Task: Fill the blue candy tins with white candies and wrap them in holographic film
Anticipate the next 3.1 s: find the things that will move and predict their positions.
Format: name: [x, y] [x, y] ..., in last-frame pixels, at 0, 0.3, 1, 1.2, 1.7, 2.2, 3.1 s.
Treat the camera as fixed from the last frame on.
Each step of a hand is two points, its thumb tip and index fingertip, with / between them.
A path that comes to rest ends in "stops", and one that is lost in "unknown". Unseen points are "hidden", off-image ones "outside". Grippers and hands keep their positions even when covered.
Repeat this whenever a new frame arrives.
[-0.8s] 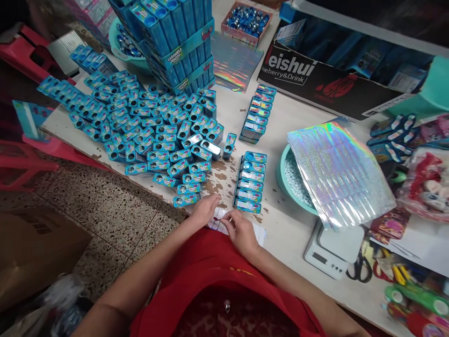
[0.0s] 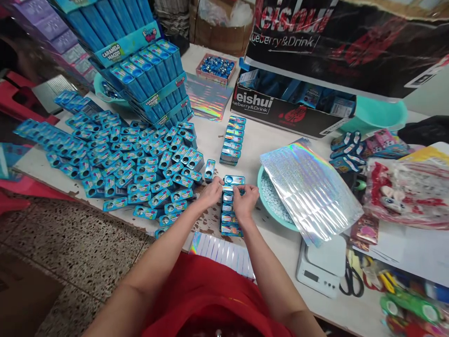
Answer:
small holographic sticker sheet: [223, 254] [223, 254] [236, 258] [235, 253] [232, 251] [220, 251] [220, 251]
holographic sticker strip: hidden hidden hidden hidden hidden [204, 233] [230, 177]
left hand: [221, 186]/[224, 184] [223, 190]/[223, 188] [199, 238]/[203, 237] [195, 240]/[201, 235] [186, 251]/[189, 253] [195, 236]/[203, 227] [220, 176]/[222, 173]
right hand: [236, 185]/[236, 188] [237, 187]/[243, 186] [205, 248]/[200, 241] [207, 239]/[205, 238] [209, 236]/[207, 238] [198, 235]/[200, 237] [234, 177]/[231, 178]

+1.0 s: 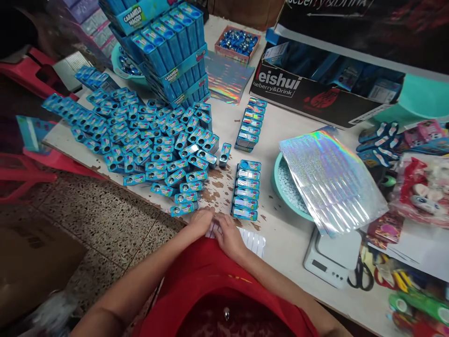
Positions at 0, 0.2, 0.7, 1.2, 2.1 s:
small holographic sticker sheet: [246, 241] [244, 236] [240, 234] [228, 233] [228, 233]
holographic sticker strip: hidden hidden hidden [218, 212] [246, 162]
left hand: [211, 218]/[214, 218] [206, 220]/[212, 216] [198, 228]/[201, 231] [210, 214]/[217, 206] [235, 160]/[238, 157]
right hand: [217, 228]/[212, 221] [218, 220]/[216, 220] [220, 218]/[217, 219] [212, 214]/[214, 216] [250, 162]/[247, 164]

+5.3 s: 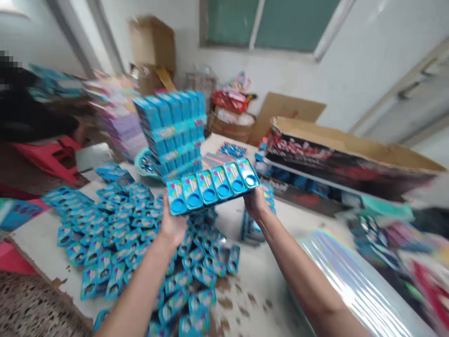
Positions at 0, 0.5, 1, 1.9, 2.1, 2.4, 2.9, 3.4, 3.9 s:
block of blue candy tins: [213, 186] outside outside outside stops
left hand: [165, 192]/[182, 185] [272, 279]/[277, 291] [266, 302]/[263, 301] outside unknown
right hand: [248, 176]/[239, 168] outside outside unknown

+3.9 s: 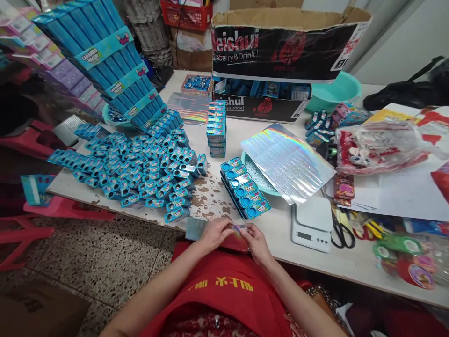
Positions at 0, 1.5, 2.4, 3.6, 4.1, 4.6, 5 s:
small holographic sticker sheet: [224, 237] [228, 233] [219, 236] [218, 230] [229, 228] [229, 228] [235, 228]
block of blue candy tins: [245, 188] [245, 188] [245, 188] [245, 188] [244, 191] [229, 177] [228, 175]
left hand: [232, 229]/[233, 227] [227, 223]/[222, 230] [218, 227]/[214, 233] [205, 218]/[200, 226] [219, 188]/[225, 189] [213, 180]/[220, 186] [236, 226]/[240, 219]
right hand: [242, 230]/[243, 227] [250, 221]/[251, 229] [235, 227]/[234, 233] [238, 225]/[238, 231] [263, 198]/[252, 202] [249, 193]/[241, 199] [252, 223]/[255, 222]

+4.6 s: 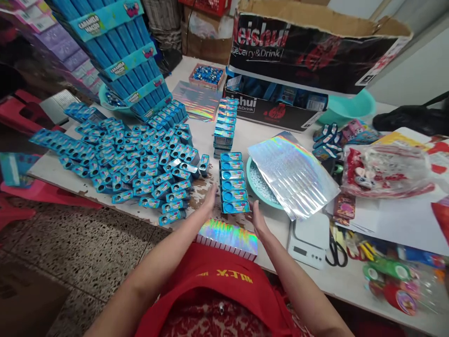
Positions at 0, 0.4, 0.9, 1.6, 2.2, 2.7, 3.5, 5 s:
small holographic sticker sheet: [227, 238] [234, 238] [234, 241] [234, 243] [233, 241] [236, 237] [231, 236] [232, 242]
holographic sticker strip: hidden hidden hidden hidden hidden [261, 245] [231, 205] hidden
left hand: [216, 184]/[222, 190] [235, 235]/[239, 227] [248, 227]/[245, 232] [252, 230]/[251, 232] [252, 227]/[250, 232] [249, 222]/[251, 225] [222, 205]/[224, 205] [241, 235]/[239, 230]
right hand: [252, 202]/[242, 205] [251, 233]/[253, 231] [256, 236]/[254, 227] [257, 234]/[253, 229] [258, 242]/[254, 231] [267, 243]/[268, 248] [238, 204]/[238, 207] [252, 236]/[252, 230]

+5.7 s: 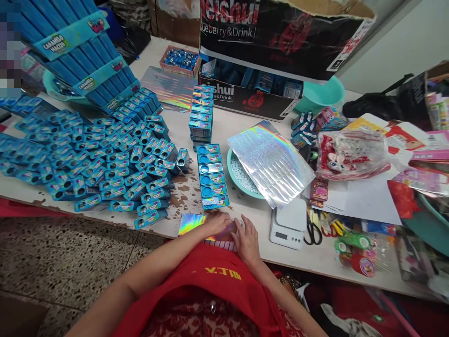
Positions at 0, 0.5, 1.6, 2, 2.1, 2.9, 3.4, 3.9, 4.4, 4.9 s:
small holographic sticker sheet: [213, 235] [216, 233] [211, 232] [211, 232] [211, 232] [215, 233] [214, 234] [207, 227] [206, 231] [206, 231]
holographic sticker strip: hidden [237, 236] [211, 187] hidden hidden hidden hidden hidden hidden hidden
holographic sticker strip: hidden hidden hidden hidden hidden hidden hidden [238, 231] [204, 178] [208, 175]
left hand: [230, 220]/[227, 225] [231, 219]/[233, 219] [199, 189]/[202, 188] [201, 213]/[202, 193] [202, 217]/[202, 197] [225, 219]/[224, 223] [225, 217]/[223, 222] [235, 235]/[236, 240] [197, 179]/[199, 178] [194, 179]/[196, 174]
right hand: [234, 232]/[233, 220] [238, 233]/[239, 238] [216, 187]/[223, 184] [216, 183]/[225, 181] [219, 183]/[226, 181] [232, 227]/[232, 217] [232, 230]/[229, 230] [242, 228]/[244, 232] [211, 178]/[212, 179] [216, 175]/[223, 171]

